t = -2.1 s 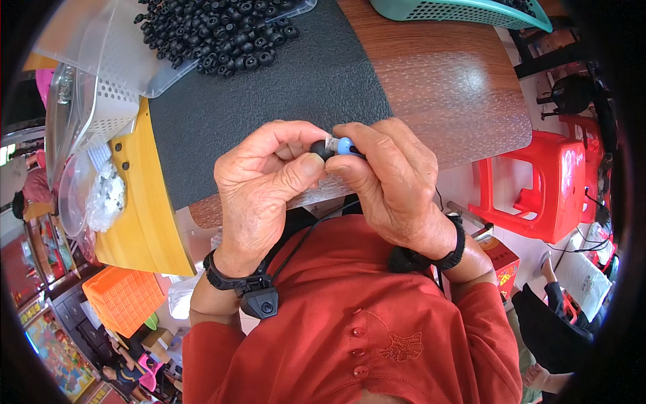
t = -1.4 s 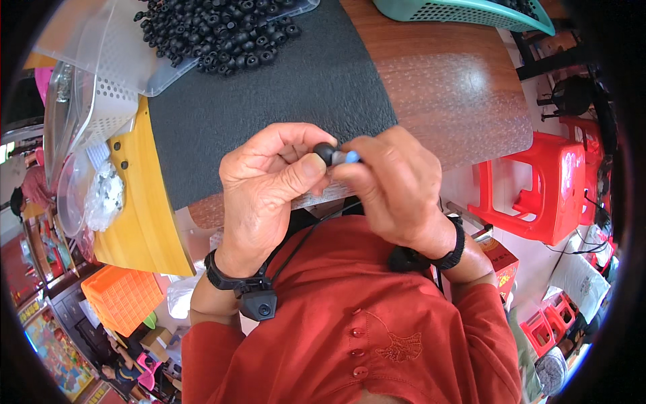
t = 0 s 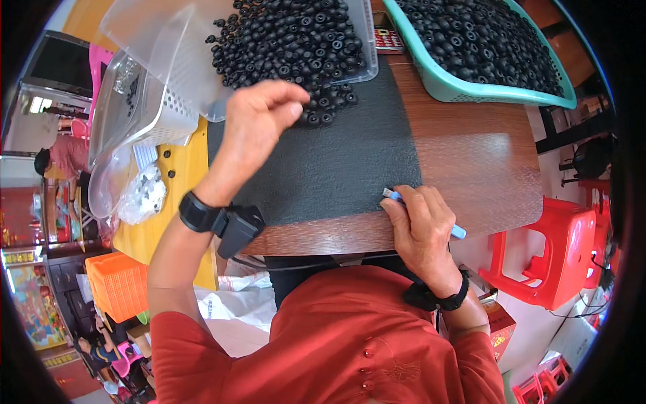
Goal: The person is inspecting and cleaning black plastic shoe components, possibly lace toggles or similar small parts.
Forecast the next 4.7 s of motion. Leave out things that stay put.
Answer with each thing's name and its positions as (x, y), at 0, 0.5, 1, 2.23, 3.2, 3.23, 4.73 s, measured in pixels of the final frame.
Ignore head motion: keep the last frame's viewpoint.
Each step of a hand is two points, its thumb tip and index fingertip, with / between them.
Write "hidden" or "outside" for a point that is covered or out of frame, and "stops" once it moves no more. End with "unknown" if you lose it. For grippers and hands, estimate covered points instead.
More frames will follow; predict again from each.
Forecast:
blue utility knife: (397, 196) (396, 197) (396, 197) (350, 212) (360, 213) (360, 212) (390, 200)
left hand: (303, 105)/(309, 93) (307, 133)/(311, 123) (305, 146)/(311, 136) (322, 218)/(331, 198) (329, 221)/(336, 202) (330, 220)/(336, 201) (269, 140)/(269, 129)

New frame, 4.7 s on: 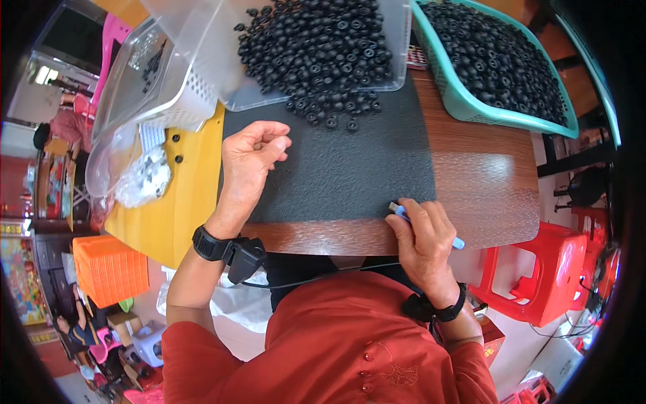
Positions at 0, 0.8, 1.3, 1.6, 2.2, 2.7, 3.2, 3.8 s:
blue utility knife: (401, 211) (398, 216) (367, 202) (352, 205) (354, 208) (347, 214) (347, 214) (408, 234)
black plastic toggle: hidden (300, 126) (320, 188) (330, 203) (321, 207) (325, 214) (327, 215) hidden
left hand: (288, 140)/(288, 130) (304, 136)/(302, 119) (323, 200)/(328, 173) (331, 211)/(335, 184) (321, 216)/(325, 191) (323, 222)/(324, 196) (325, 222)/(328, 198) (322, 222)/(335, 209)
right hand: (393, 219)/(405, 205) (391, 222)/(402, 207) (356, 213)/(365, 197) (344, 213)/(353, 201) (347, 217)/(353, 202) (340, 225)/(348, 208) (340, 224)/(350, 206) (333, 230)/(344, 214)

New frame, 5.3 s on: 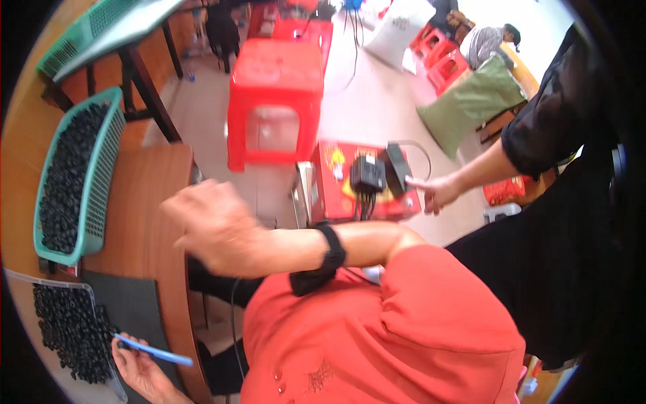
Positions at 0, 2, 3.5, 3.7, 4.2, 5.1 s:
blue utility knife: (153, 351) (141, 351) (161, 355) (153, 346) (153, 347) (162, 302)
black plastic toggle: hidden (153, 376) (157, 368) (157, 365) (154, 360) hidden
left hand: (122, 351)/(113, 334) (155, 382)/(144, 368) (158, 374)/(151, 360) (157, 372)/(150, 358) (154, 367)/(148, 355) (43, 211)/(51, 208)
right hand: (179, 245)/(175, 215) (150, 352)/(140, 351) (167, 358)/(156, 353) (166, 358)/(152, 346) (163, 355)/(150, 345) (165, 312)/(163, 299)

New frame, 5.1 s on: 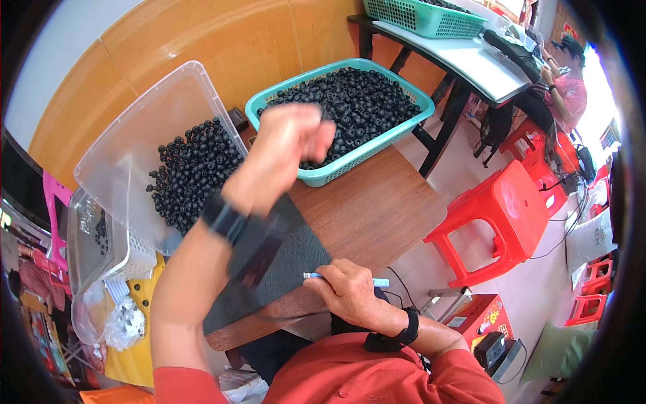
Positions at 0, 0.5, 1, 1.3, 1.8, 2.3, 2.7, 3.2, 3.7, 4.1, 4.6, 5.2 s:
blue utility knife: (319, 276) (301, 286) (353, 293) (325, 288) (321, 289) (322, 271) (310, 268) (299, 265) (265, 272) (263, 287) (268, 293) (268, 297)
black plastic toggle: hidden hidden hidden hidden hidden hidden hidden hidden (232, 284) (249, 296) (251, 301) (253, 304)
right hand: (310, 282)/(321, 275) (299, 292)/(306, 285) (301, 309)/(303, 303) (321, 298)/(324, 291) (318, 296)/(320, 288) (320, 278)/(323, 271) (310, 277)/(310, 267) (298, 273)/(298, 262) (265, 280)/(265, 270) (262, 298)/(263, 287) (266, 305)/(268, 291) (267, 308)/(270, 295)

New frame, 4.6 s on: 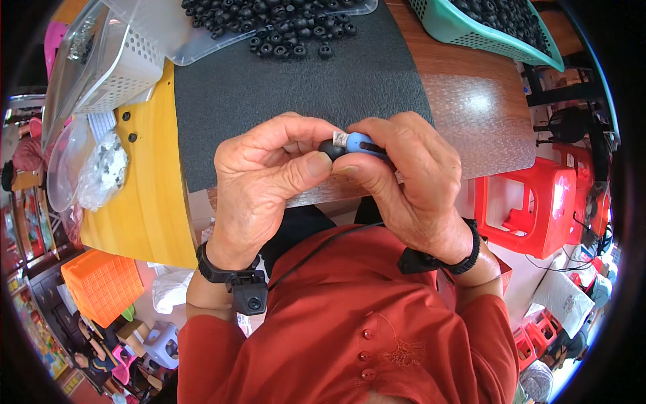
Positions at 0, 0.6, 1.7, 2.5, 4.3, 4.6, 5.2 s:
blue utility knife: (359, 143) (357, 149) (372, 138) (408, 144) (396, 130) (364, 134) (347, 142)
black plastic toggle: (330, 149) (331, 155) (345, 140) hidden hidden hidden hidden
black plastic toggle: hidden hidden hidden hidden (282, 98) (312, 137) (317, 148)
left hand: (331, 165)/(335, 129) (335, 170)/(335, 137) (349, 152)/(345, 121) outside (278, 96)/(276, 84) (313, 152)/(312, 112) (318, 166)/(320, 129)
right hand: (345, 163)/(364, 139) (344, 167)/(365, 148) (353, 154)/(374, 131) (396, 151)/(413, 145) (387, 142)/(400, 133) (344, 154)/(364, 131) (334, 161)/(353, 136)

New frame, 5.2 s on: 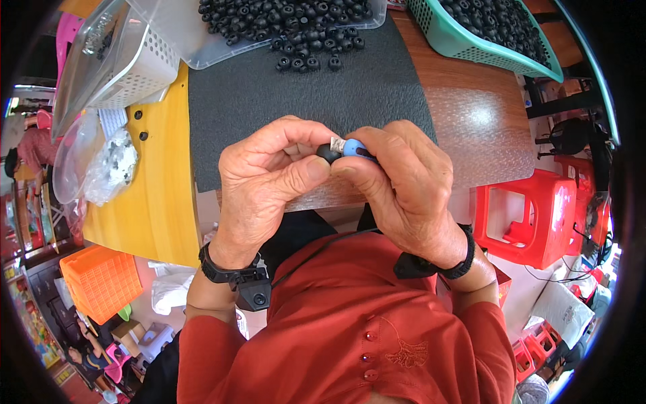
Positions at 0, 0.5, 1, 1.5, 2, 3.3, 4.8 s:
blue utility knife: (354, 148) (351, 163) (367, 154) (374, 147) (397, 136) (393, 146) (369, 85)
black plastic toggle: (327, 153) (330, 160) (339, 157) (338, 155) (341, 153) (347, 129) hidden
left hand: (328, 169)/(330, 135) (334, 170)/(338, 141) (343, 171)/(338, 136) (341, 167)/(339, 138) (346, 169)/(344, 140) (347, 130)/(351, 114) (358, 176)/(379, 124)
right hand: (342, 166)/(360, 143) (343, 175)/(359, 161) (349, 169)/(370, 148) (359, 163)/(378, 147) (371, 144)/(381, 133) (381, 157)/(400, 142) (357, 114)/(373, 121)

